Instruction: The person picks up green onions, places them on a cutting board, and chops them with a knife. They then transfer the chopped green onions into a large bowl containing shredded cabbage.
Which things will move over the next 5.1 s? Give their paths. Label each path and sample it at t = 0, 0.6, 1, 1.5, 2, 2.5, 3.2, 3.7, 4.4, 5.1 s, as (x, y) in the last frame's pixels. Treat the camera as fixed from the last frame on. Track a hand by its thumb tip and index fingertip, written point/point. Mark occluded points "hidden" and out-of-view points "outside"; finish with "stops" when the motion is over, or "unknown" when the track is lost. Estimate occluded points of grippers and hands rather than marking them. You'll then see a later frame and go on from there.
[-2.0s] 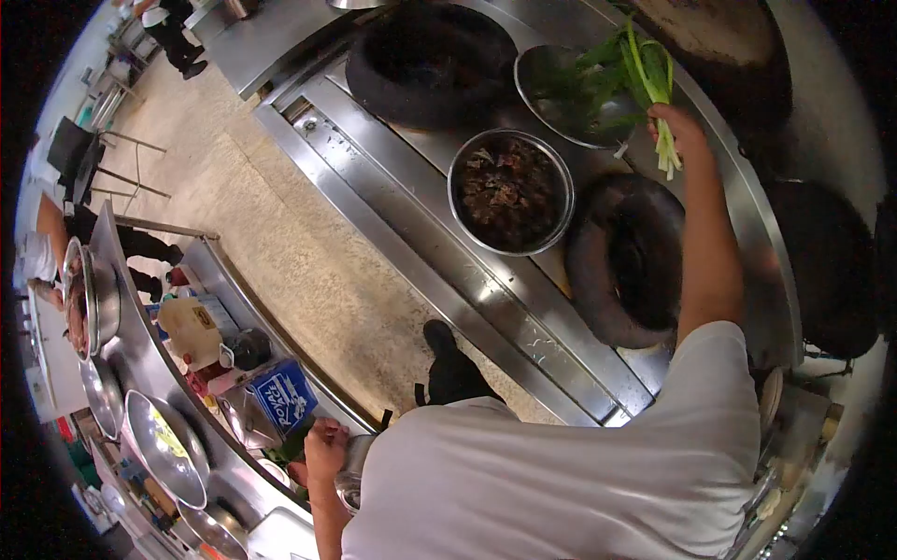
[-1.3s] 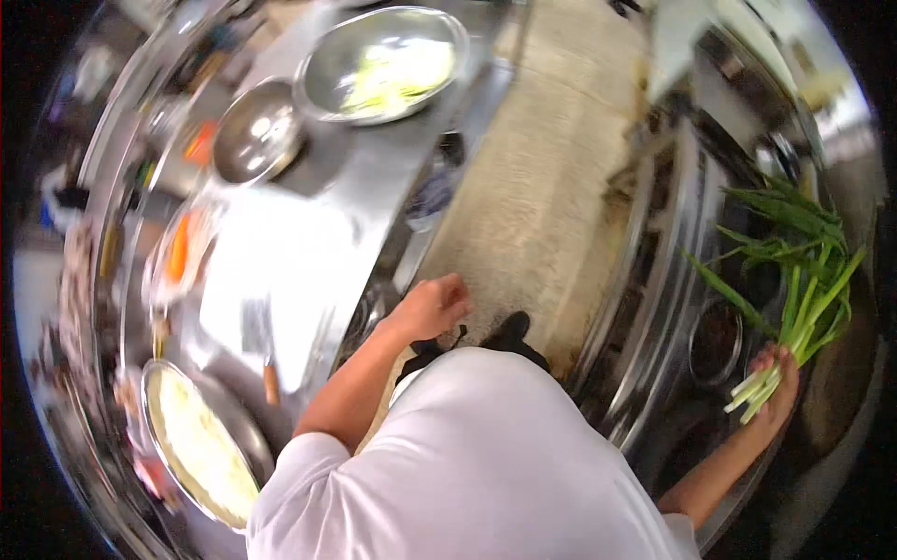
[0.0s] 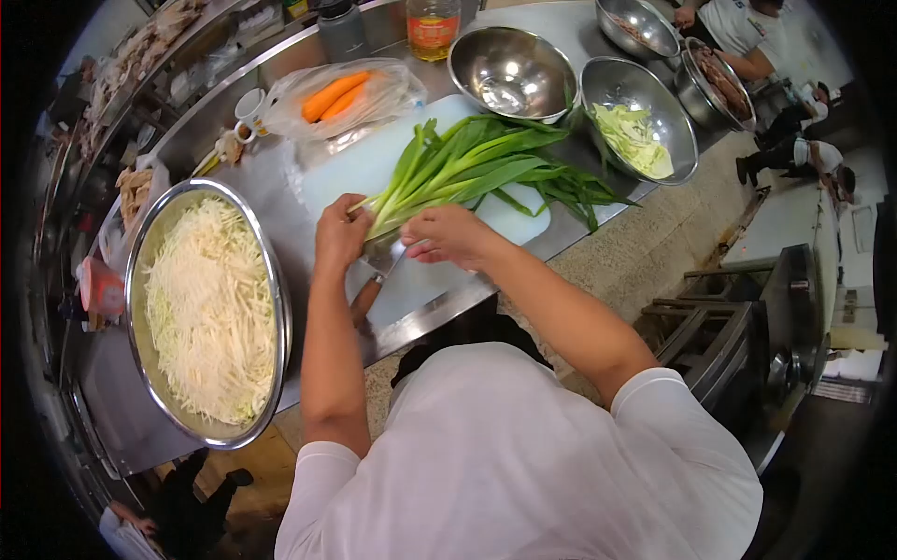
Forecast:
bunch of green onions: (469, 165) (454, 174) (454, 169) (471, 155) (471, 155) (471, 155) (471, 155) (454, 171) (449, 178) (440, 177)
empty steel mixing bowl: (512, 74) (509, 68) (544, 35) (773, 329) (723, 498) (698, 492) hidden hidden hidden hidden
left hand: (373, 212)/(366, 202) (361, 213)/(336, 198) (385, 210)/(361, 195) (582, 258)/(580, 240) (671, 356)/(676, 344) (660, 336)/(658, 320) (492, 296)/(481, 276) (350, 231)/(328, 212) (401, 189)/(397, 181) (332, 220)/(326, 215)
right hand: (405, 220)/(407, 227) (550, 104)/(546, 104) (595, 95)/(586, 83) (745, 375)/(750, 373) (706, 501)/(710, 503) (686, 502)/(687, 504) (609, 282)/(614, 259) (404, 194)/(373, 176) (385, 169)/(379, 162) (392, 188)/(375, 170)

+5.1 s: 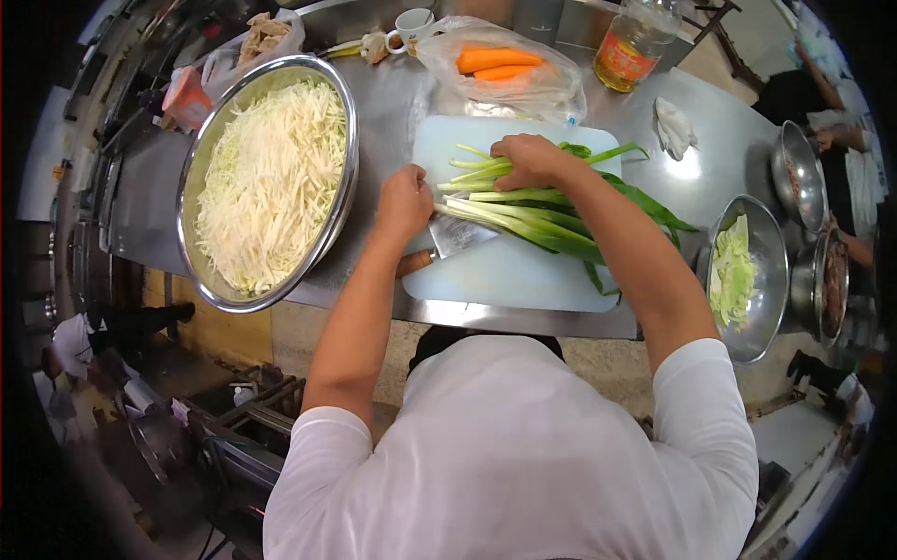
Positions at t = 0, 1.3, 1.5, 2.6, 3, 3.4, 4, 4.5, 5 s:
bunch of green onions: (549, 196) (593, 205) (586, 202) (567, 194) (564, 195) (560, 191) (571, 171) (577, 179) (589, 176)
knife with wooden handle: (451, 239) (451, 239) (451, 239) (451, 239) (451, 239) (459, 237) (417, 269) (403, 232) (397, 224)
left hand: (427, 177)/(425, 168) (478, 202)/(483, 189) (472, 200)/(480, 189) (433, 218)/(427, 205) (437, 215)/(432, 200) (440, 247)/(434, 221) (366, 324)/(362, 303) (374, 299)/(379, 279) (381, 285)/(389, 272)
right hand: (500, 183)/(495, 155) (501, 184)/(492, 163) (501, 185)/(492, 170) (495, 223)/(495, 165) (494, 215)/(491, 172) (492, 209)/(487, 171) (498, 179)/(499, 149) (496, 186)/(498, 153) (535, 138)/(538, 112)

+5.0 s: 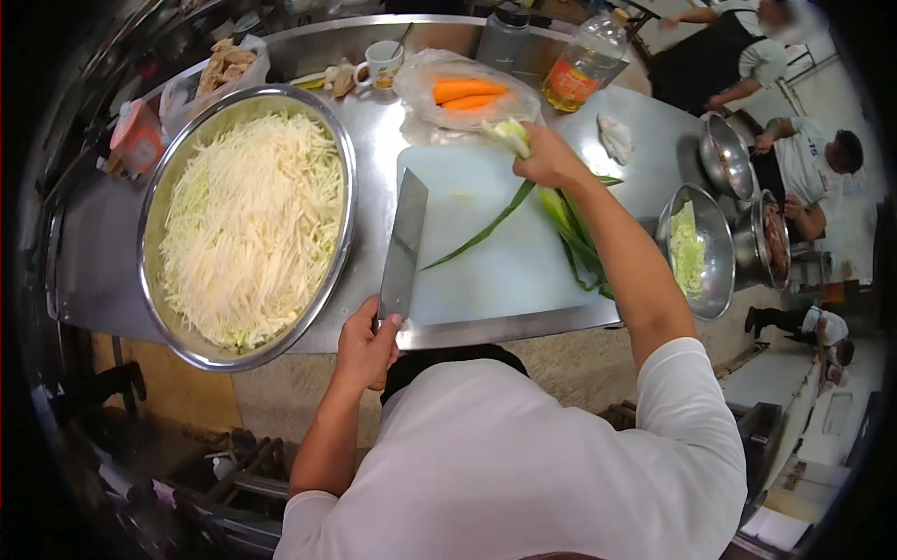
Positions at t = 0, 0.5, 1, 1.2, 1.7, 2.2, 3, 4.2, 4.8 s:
bunch of green onions: (558, 189) (689, 171) (568, 225) (552, 233) (535, 241) (535, 241) (535, 241) (543, 234) (556, 227)
knife with wooden handle: (402, 252) (473, 239) (429, 234) (417, 238) (430, 241) (429, 241) (430, 242) (430, 242) (435, 225)
left hand: (399, 314)/(401, 301) (459, 285)/(456, 266) (420, 291)/(421, 285) (413, 296)/(414, 286) (424, 300)/(420, 280) (423, 303)/(415, 285) (422, 302)/(416, 283) (414, 301)/(409, 276) (426, 292)/(420, 267)
right hand: (520, 160)/(518, 137) (686, 107)/(684, 94) (498, 214)/(492, 192) (475, 233)/(474, 203) (583, 170)/(586, 170) (593, 183)/(592, 185) (659, 170)/(662, 167) (471, 259)/(486, 199) (489, 247)/(491, 195)

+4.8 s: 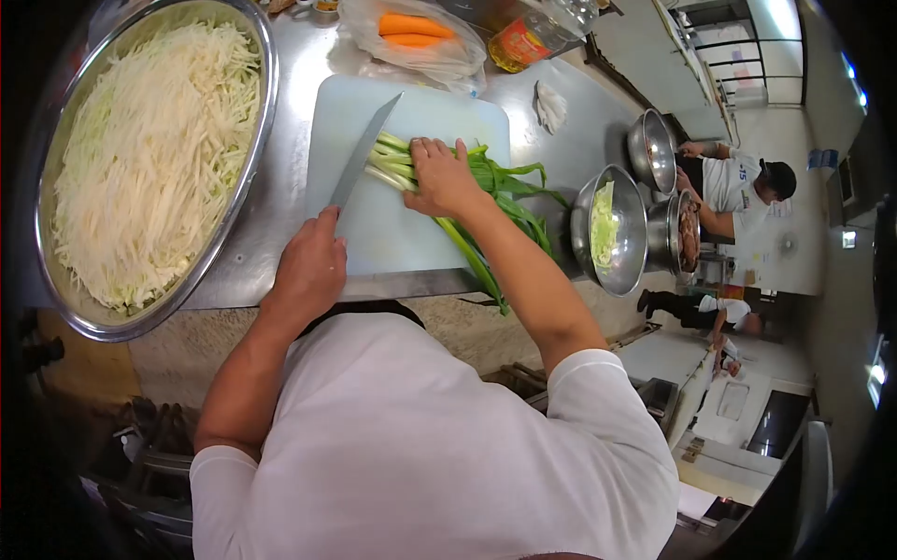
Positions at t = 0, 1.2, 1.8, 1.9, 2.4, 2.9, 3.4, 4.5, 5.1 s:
bunch of green onions: (474, 182) (469, 193) (463, 199) (465, 197) (462, 194) (463, 195) (460, 193) (470, 193) (469, 195)
knife with wooden handle: (357, 161) (361, 174) (381, 170) (377, 163) (397, 154) (406, 151) (404, 151) (413, 166) (408, 167)
left hand: (337, 238)/(331, 208) (341, 234)/(331, 213) (358, 234)/(353, 215) (352, 228)/(341, 219) (360, 220)/(356, 209) (364, 217)/(361, 207) (365, 219)/(363, 209) (369, 235)/(365, 225) (373, 234)/(367, 226)
right hand: (405, 194)/(416, 139) (400, 164)/(399, 157) (401, 162)/(400, 153) (401, 163)/(402, 152) (399, 162)/(399, 148) (400, 162)/(401, 151) (400, 158)/(404, 147) (411, 165)/(414, 153) (410, 168)/(412, 156)

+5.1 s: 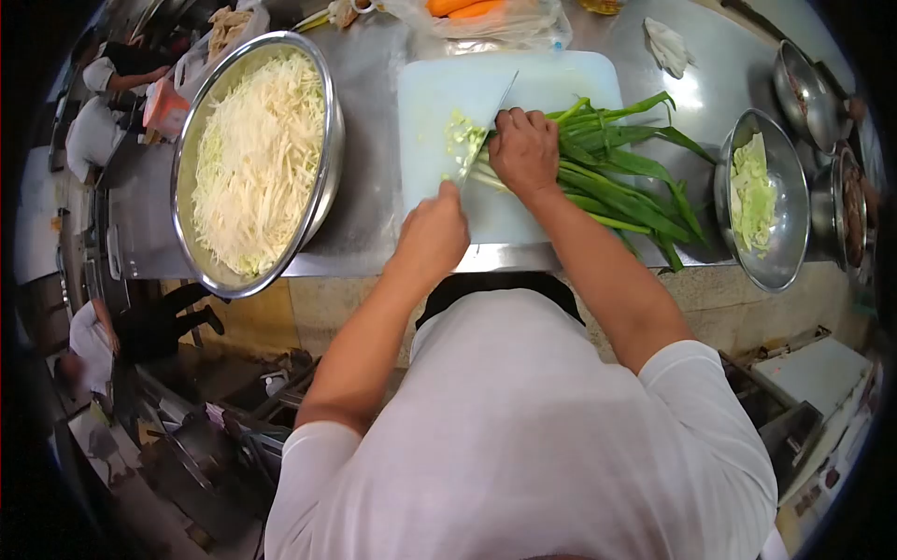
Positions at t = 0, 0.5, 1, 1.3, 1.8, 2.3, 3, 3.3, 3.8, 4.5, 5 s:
bunch of green onions: (589, 158) (592, 161) (600, 164) (600, 163) (598, 162) (600, 164) (599, 165) (602, 165) (599, 164) (612, 169) (614, 167)
knife with wooden handle: (481, 136) (479, 124) (485, 122) (490, 121) (497, 118) (496, 125) (506, 113) (500, 117) (496, 115) (518, 118) (494, 119)
left hand: (451, 207)/(447, 200) (450, 190)/(444, 189) (468, 195)/(459, 196) (471, 191)/(460, 191) (462, 188)/(460, 181) (459, 202)/(455, 195) (471, 184)/(462, 182) (467, 186)/(463, 181) (467, 182)/(462, 179) (478, 189)/(475, 178) (473, 167)/(462, 171)
right hand: (497, 136)/(497, 124) (518, 176)/(526, 116) (519, 163)/(527, 117) (512, 127)/(515, 114) (509, 128)/(511, 116) (512, 128)/(512, 116) (512, 129)/(514, 116) (512, 129)/(513, 115) (524, 128)/(525, 116) (523, 131)/(525, 120) (522, 133)/(534, 106)

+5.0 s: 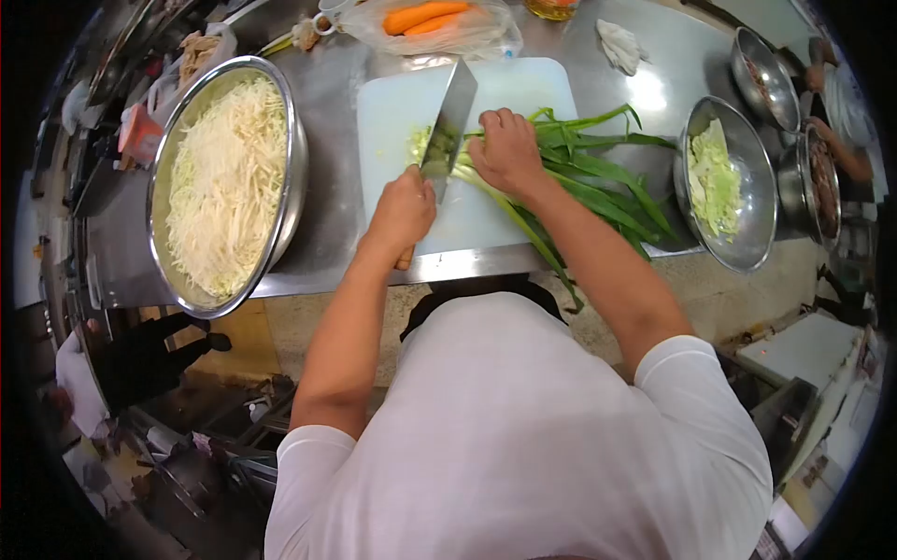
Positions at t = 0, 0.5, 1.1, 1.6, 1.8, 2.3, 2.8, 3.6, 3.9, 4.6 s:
bunch of green onions: (568, 165) (568, 162) (712, 92) (558, 154) (555, 149) (558, 155) (559, 159) (564, 155) (566, 157) (569, 166)
knife with wooden handle: (447, 129) (446, 131) (472, 152) (416, 150) (431, 140) (438, 136) (449, 131) (448, 133) (440, 134) (456, 143)
left hand: (429, 177)/(419, 182) (428, 180)/(423, 186) (453, 199)/(451, 209) (409, 206)/(400, 212) (425, 211)/(416, 210) (414, 230)/(412, 221) (424, 206)/(420, 196) (424, 206)/(420, 198) (429, 213)/(419, 213) (426, 231)/(419, 223)
right hand: (475, 141)/(486, 114) (498, 156)/(498, 130) (754, 13)/outside (474, 164)/(473, 134) (461, 149)/(466, 123) (465, 142)/(461, 131) (465, 144)/(461, 132) (479, 164)/(480, 115) (485, 174)/(483, 125) (481, 144)/(479, 134)

